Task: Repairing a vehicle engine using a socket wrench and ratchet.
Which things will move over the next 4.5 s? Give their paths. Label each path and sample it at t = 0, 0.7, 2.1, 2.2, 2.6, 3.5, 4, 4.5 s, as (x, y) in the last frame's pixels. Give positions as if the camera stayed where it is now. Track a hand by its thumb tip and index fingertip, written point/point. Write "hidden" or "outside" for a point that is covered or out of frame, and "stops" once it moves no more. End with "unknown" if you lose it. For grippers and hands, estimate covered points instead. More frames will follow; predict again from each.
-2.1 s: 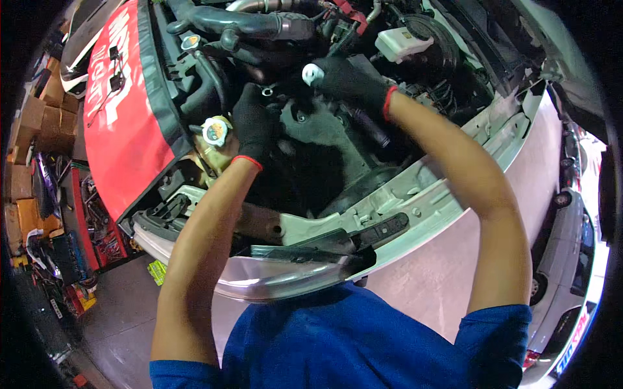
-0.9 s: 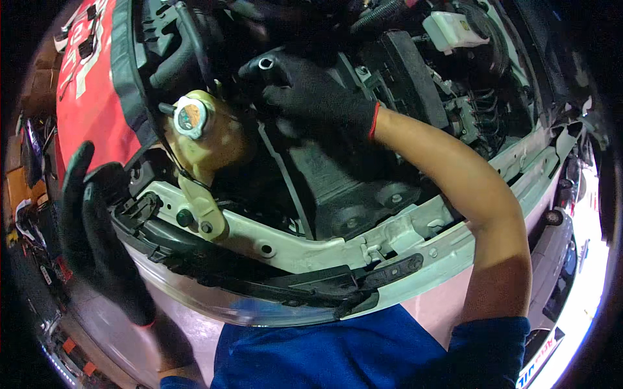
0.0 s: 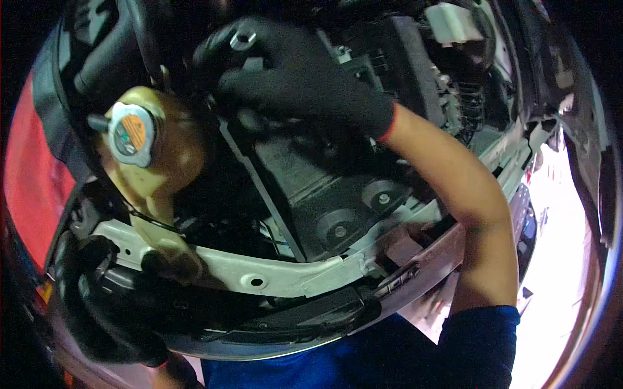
chrome ratchet with black handle: hidden hidden (304, 100) (304, 100) (304, 100) (298, 91) (284, 72) outside
long extension bar with socket: (246, 52) (232, 58) (376, 3) (416, 11) (457, 27) (108, 386) outside outside
left hand: (117, 284)/(89, 246) (106, 247)/(89, 223) (244, 81)/(238, 76) (258, 63)/(250, 55) unknown
right hand: (231, 76)/(230, 58) (231, 75)/(219, 58) (434, 1)/outside (458, 11)/outside (525, 42)/(517, 16) (283, 74)/(289, 56) outside unknown

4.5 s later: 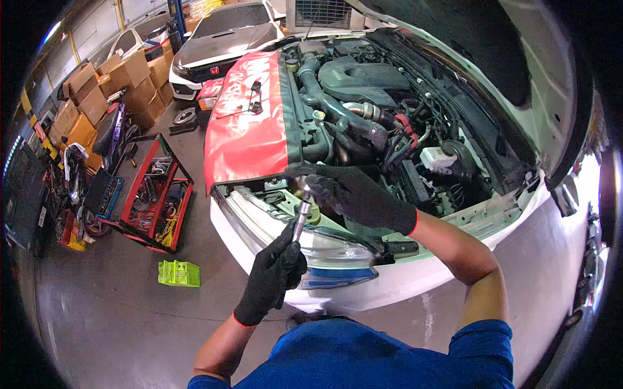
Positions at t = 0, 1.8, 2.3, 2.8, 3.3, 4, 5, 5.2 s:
chrome ratchet with black handle: (326, 188) (416, 150) (407, 163) (410, 164) (413, 165) (420, 174) (405, 172) (416, 173)
long extension bar with socket: (296, 238) (393, 180) (392, 204) (391, 206) (391, 208) (404, 216) (396, 216) (400, 212)
left hand: (295, 244)/(295, 222) (394, 164)/(391, 161) (381, 165)/(388, 171) (369, 175)/(376, 177) (389, 176)/(391, 172) (398, 193)/(402, 188) (390, 190)/(392, 180) (397, 180)/(401, 176)
right hand: (316, 187)/(301, 171) (442, 132)/(438, 132) (414, 161)/(409, 157) (394, 147)/(389, 142) (425, 166)/(426, 164) (425, 159)/(429, 159) (406, 152)/(412, 155) (419, 155)/(425, 159)

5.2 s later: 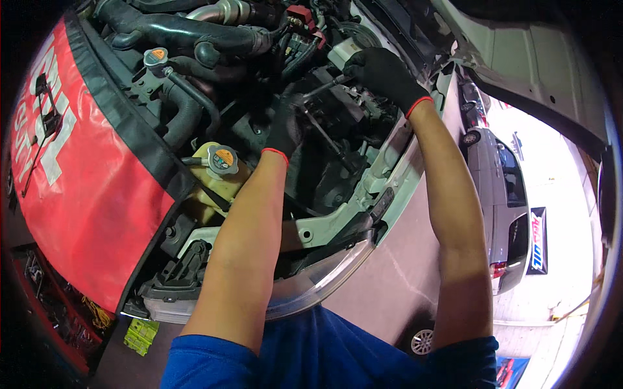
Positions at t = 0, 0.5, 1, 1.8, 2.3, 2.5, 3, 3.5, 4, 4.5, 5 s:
chrome ratchet with black handle: (334, 85) (305, 103) (339, 87) (326, 93) (303, 93) (296, 90) (305, 96) (297, 102) (289, 109) (303, 103) (269, 111)
long extension bar with socket: (326, 139) (320, 136) (323, 137) (307, 161) (301, 162) (296, 160) (303, 164) (303, 164) (304, 164) (309, 163) (288, 155)
left hand: (305, 98)/(305, 90) (295, 96)/(304, 90) (288, 94)/(297, 93) (275, 104)/(283, 108) (257, 113)/(266, 120) (250, 116)/(256, 122) (267, 117)/(273, 122) (259, 118)/(269, 114) (264, 115)/(272, 113) (273, 116)/(279, 120) (261, 115)/(271, 115)
right hand: (349, 68)/(353, 68) (321, 89)/(326, 85) (348, 80)/(346, 76) (342, 92)/(332, 81) (318, 88)/(306, 84) (313, 85)/(299, 79) (315, 94)/(304, 88) (305, 109)/(300, 103) (303, 91)/(307, 89) (317, 88)/(321, 86) (270, 143)/(270, 120)

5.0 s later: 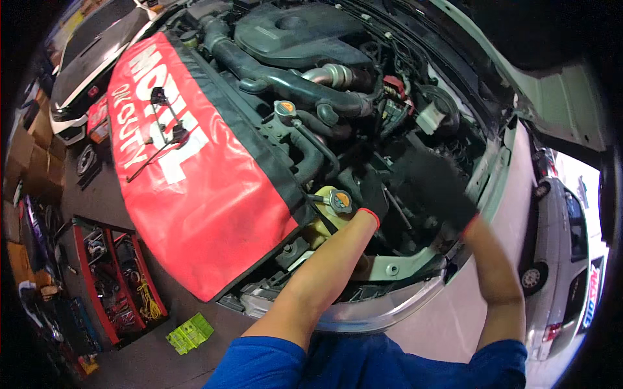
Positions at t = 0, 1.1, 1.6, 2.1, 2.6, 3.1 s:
chrome ratchet with black handle: (387, 166) (394, 173) (402, 144) (362, 181) (390, 197) (390, 197)
long extension bar with socket: (395, 204) (403, 214) (400, 215) (395, 208) (390, 205) (399, 208)
left hand: (377, 168)/(385, 169) (398, 188)/(399, 186) (394, 194)/(393, 191) (403, 219)/(401, 220) (409, 237)/(408, 231) (417, 235)/(413, 239)
right hand: (394, 191)/(395, 174) (398, 173)/(382, 169) (377, 159)/(377, 154) (360, 181)/(355, 176) (370, 183)/(358, 185) (389, 196)/(382, 196)

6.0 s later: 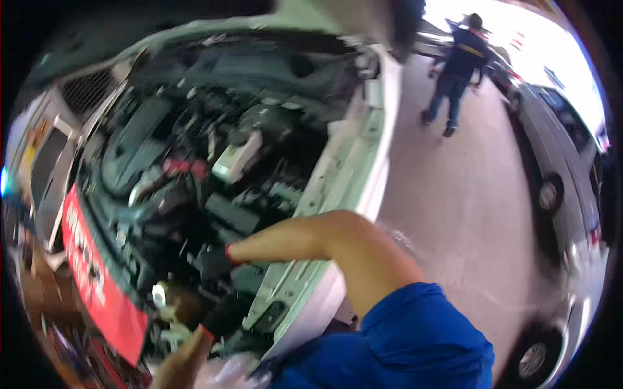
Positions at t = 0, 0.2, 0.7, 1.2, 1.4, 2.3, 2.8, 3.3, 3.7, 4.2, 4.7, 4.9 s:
long extension bar with socket: hidden (186, 245) (260, 212) (237, 221) (214, 235) (245, 250) (239, 248) (233, 260) (235, 257) (236, 250) (231, 260) (232, 259)
left hand: (247, 315)/(259, 310) (249, 309)/(253, 307) (77, 275)/(82, 280) (75, 282)/(74, 267) (140, 345)/(140, 329) (278, 273)/(279, 268) (273, 265)/(273, 257) (269, 268)/(272, 267) (271, 269)/(271, 268) (273, 270)/(274, 268) (267, 267)/(270, 264) (268, 267)/(270, 268)
right hand: (212, 281)/(210, 279) (195, 231)/(194, 229) (259, 204)/(244, 188) (230, 209)/(229, 199) (204, 226)/(207, 220) (236, 261)/(243, 255) (243, 256)/(235, 257) (230, 261)/(233, 253) (232, 262)/(233, 252) (230, 257)/(230, 255) (230, 260)/(236, 253) (233, 263)/(238, 254)

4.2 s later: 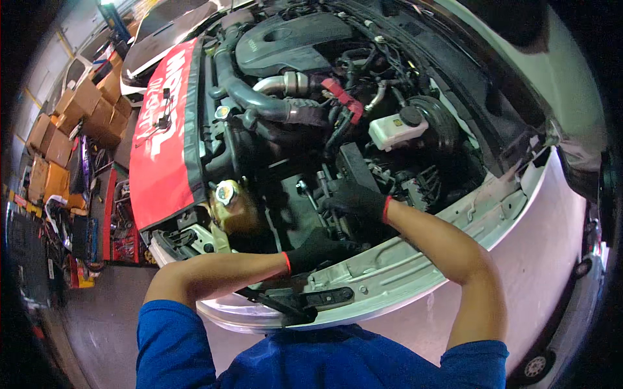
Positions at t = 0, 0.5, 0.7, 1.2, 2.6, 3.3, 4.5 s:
chrome ratchet with black handle: (313, 204) (313, 204) (313, 204) (313, 204) (313, 204) (313, 204) (297, 182)
long extension bar with socket: (331, 206) (322, 211) (322, 211) (327, 208) (355, 151) (327, 209) (159, 259)
left hand: (348, 247)/(347, 245) (350, 243)/(352, 242) (348, 243)/(346, 243) (346, 253)/(351, 244) (349, 241)/(354, 232) (160, 112)/(159, 115) (152, 248)/(167, 228)
right hand: (324, 208)/(323, 206) (319, 211)/(327, 208) (321, 215)/(330, 210) (320, 210)/(328, 206) (361, 141)/(352, 137) (319, 201)/(322, 200) (281, 180)/(288, 182)

